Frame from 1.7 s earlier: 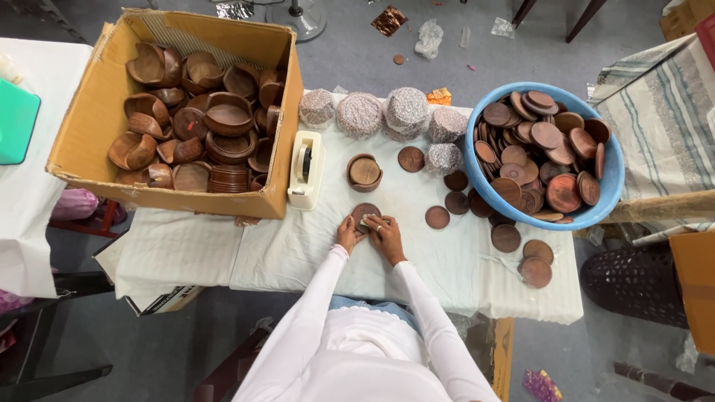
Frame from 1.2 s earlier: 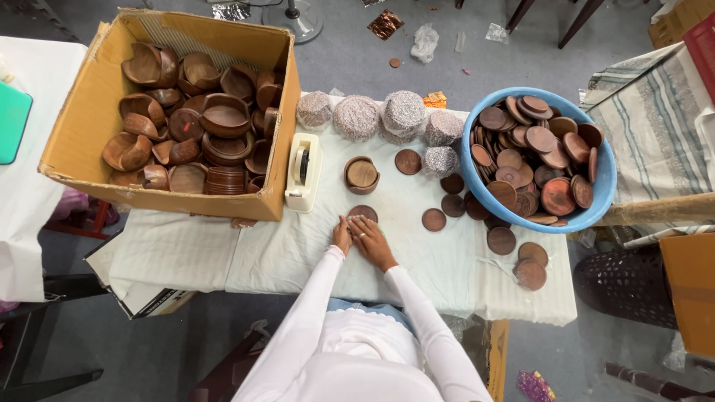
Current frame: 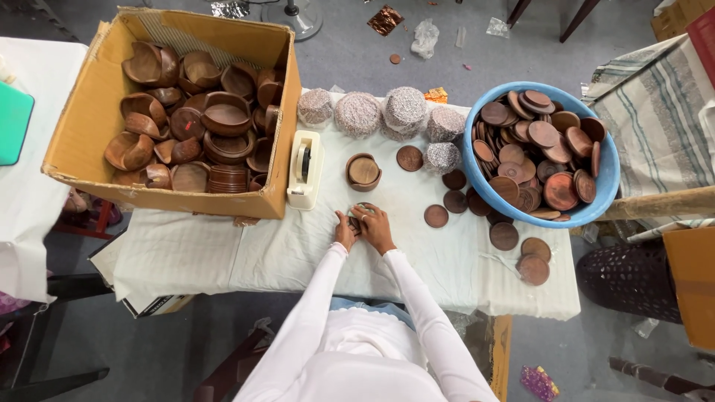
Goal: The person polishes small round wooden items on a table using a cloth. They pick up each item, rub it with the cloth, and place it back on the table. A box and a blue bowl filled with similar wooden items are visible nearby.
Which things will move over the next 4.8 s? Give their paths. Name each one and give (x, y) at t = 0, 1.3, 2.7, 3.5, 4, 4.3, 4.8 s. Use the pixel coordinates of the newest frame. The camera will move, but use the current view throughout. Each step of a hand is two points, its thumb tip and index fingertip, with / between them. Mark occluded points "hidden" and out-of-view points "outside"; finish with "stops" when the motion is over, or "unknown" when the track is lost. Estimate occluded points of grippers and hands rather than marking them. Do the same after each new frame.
small pale green cloth: (355, 213) hidden (364, 227) (356, 228) (366, 215) (361, 219) (370, 211)
left hand: (335, 208)/(352, 211) (343, 211)/(353, 210) (351, 212)/(356, 206) (337, 210)/(353, 206) (349, 215)/(353, 208) stops
right hand: (359, 219)/(352, 208) (356, 220)/(353, 207) (365, 234)/(360, 219) (360, 241)/(348, 230) (370, 220)/(363, 210) (365, 227)/(356, 212) (374, 216)/(368, 203)

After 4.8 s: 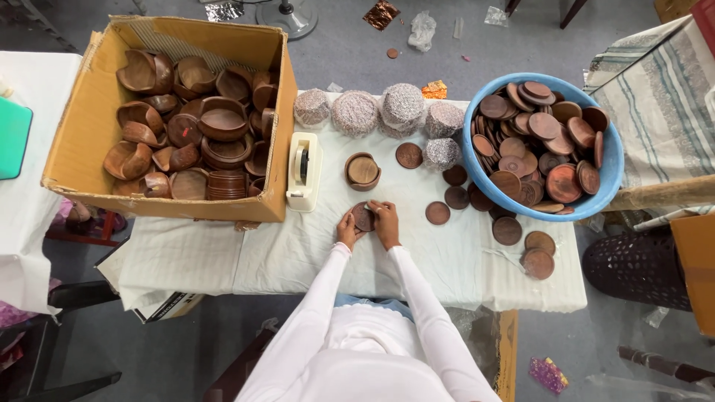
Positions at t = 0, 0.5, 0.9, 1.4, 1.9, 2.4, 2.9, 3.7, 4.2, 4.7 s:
small pale green cloth: (370, 208) (360, 223) (370, 209) (361, 222) (362, 206) (366, 210) (369, 214) (367, 211) (361, 213) (356, 214)
left hand: (350, 211)/(356, 205) (348, 208)/(354, 202) (349, 212)/(354, 206) (349, 208)/(355, 204) (352, 210)/(356, 205) (350, 209)/(356, 203) (350, 211)/(356, 206) (352, 209)/(358, 207) (341, 206)/(355, 203) (331, 207)/(350, 204)
right hand: (374, 213)/(367, 200) (364, 234)/(355, 221) (373, 215)/(366, 202) (364, 234)/(354, 220) (367, 215)/(363, 202) (358, 214)/(358, 198) (370, 230)/(366, 211) (367, 227)/(364, 208) (356, 229)/(347, 211) (359, 221)/(356, 205)

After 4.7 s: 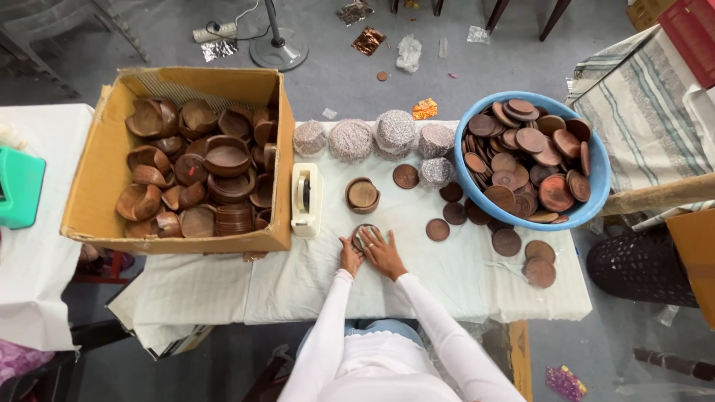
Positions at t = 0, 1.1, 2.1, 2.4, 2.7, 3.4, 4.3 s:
round wooden coaster: (364, 237) hidden (369, 235) (358, 210) (363, 231) (367, 206) (366, 237)
small pale green cloth: (363, 237) (349, 232) (372, 229) (368, 214) (366, 229) (372, 216) (372, 234)
left hand: (338, 232)/(356, 227) (346, 230)/(350, 228) (366, 219)/(369, 217) (341, 211)/(347, 205) (358, 210)/(360, 215) (354, 196)/(357, 197) (364, 206)/(364, 216)
right hand: (367, 244)/(363, 228) (346, 248)/(341, 231) (370, 214)/(371, 211) (368, 209)/(372, 202) (370, 210)/(372, 210) (377, 203)/(379, 200) (368, 209)/(369, 214)

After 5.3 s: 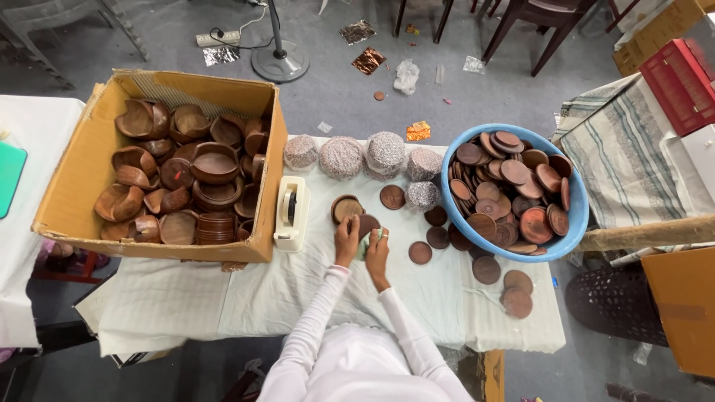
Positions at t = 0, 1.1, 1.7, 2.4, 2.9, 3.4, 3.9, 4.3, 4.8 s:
round wooden coaster: (366, 227) (349, 219) (348, 241) (352, 256) (350, 249) (347, 256) (350, 246) (356, 231) (351, 231)
small pale green cloth: (364, 246) (354, 236) (357, 242) (359, 253) (364, 249) (363, 258) (362, 252) stops
left hand: (355, 215)/(356, 218) (337, 209)/(341, 213) (343, 217)/(343, 235) (350, 231)/(354, 241) (354, 229)/(354, 242) (351, 235)/(351, 245) (349, 226)/(351, 237) (342, 221)/(350, 228) (340, 215)/(343, 223)
right hand: (376, 230)/(377, 226) (356, 215)/(358, 219) (352, 223)/(355, 230) (354, 232)/(356, 240) (356, 226)/(353, 228) (353, 239)/(353, 242) (359, 231)/(361, 228) (362, 228)/(362, 228) (358, 229)/(356, 235)

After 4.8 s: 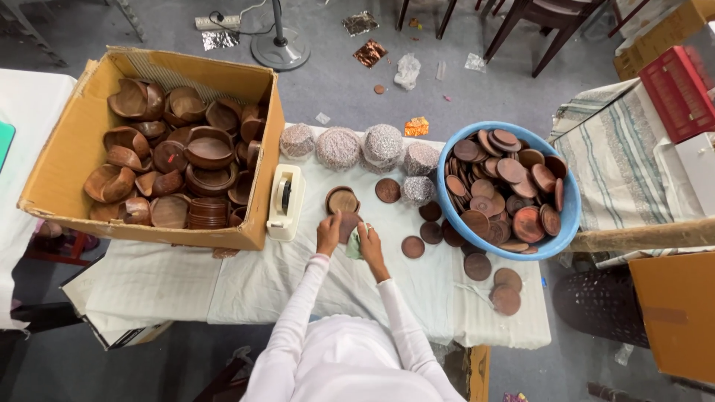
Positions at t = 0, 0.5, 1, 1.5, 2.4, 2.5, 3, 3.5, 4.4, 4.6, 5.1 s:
round wooden coaster: (349, 227) (334, 197) (343, 199) (339, 207) stops
round wooden coaster: (388, 190) (388, 190) (388, 190) (395, 183) (355, 262) (352, 257) (345, 252) stops
small pale green cloth: (355, 245) (356, 269) (365, 271) (378, 263) (387, 270) (379, 256) (352, 240) (333, 258) (347, 241) (327, 257) (332, 248)
left hand: (339, 210)/(341, 218) (333, 200)/(334, 209) (360, 207)/(360, 197) (406, 203)/(404, 174) (348, 243)/(351, 244) (338, 247)/(346, 246) (339, 249)/(345, 244) (331, 241)/(343, 241) (318, 243)/(339, 246) (314, 240)/(332, 246) (319, 242)/(333, 245)
right hand: (357, 225)/(354, 231) (358, 249)/(353, 260) (367, 251)/(362, 261) (373, 255)/(369, 256) (385, 262)/(394, 258) (374, 250)/(379, 245) (343, 251)/(348, 232) (334, 266)/(330, 244) (343, 250)/(345, 234) (330, 266)/(325, 249) (330, 263)/(326, 246)

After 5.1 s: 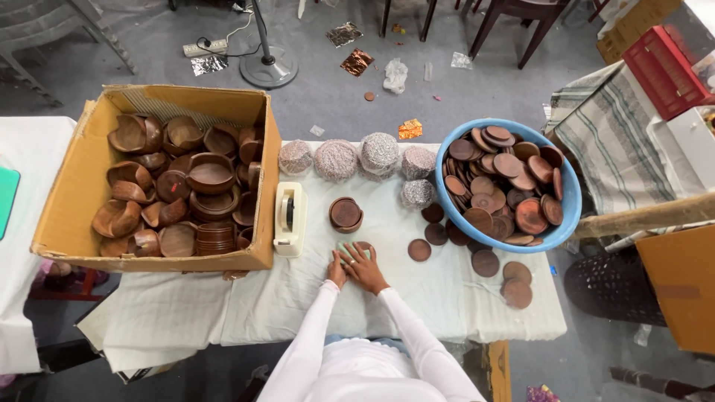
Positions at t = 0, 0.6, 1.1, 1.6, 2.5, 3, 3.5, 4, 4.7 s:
round wooden coaster: (361, 254) (361, 250) (359, 256) (352, 258) (357, 257) (358, 253) (363, 239) (359, 243) (366, 251)
small pale green cloth: (345, 250) (342, 249) (344, 253) (354, 245) (355, 246) (355, 239) (372, 250) (364, 228) (364, 233)
left hand: (332, 246)/(345, 248) (329, 241)/(344, 240) (324, 245)/(345, 249) (355, 260)/(354, 248) (357, 255)/(356, 254) (357, 251)/(356, 252) (363, 238)/(359, 232) (357, 237)/(358, 231) (361, 237)/(368, 236)
right hand: (345, 264)/(340, 248) (341, 266)/(337, 248) (343, 267)/(341, 250) (355, 252)/(354, 237) (353, 253)/(351, 241) (352, 251)/(347, 240) (369, 249)/(386, 235) (366, 231)/(357, 225) (369, 231)/(360, 228)

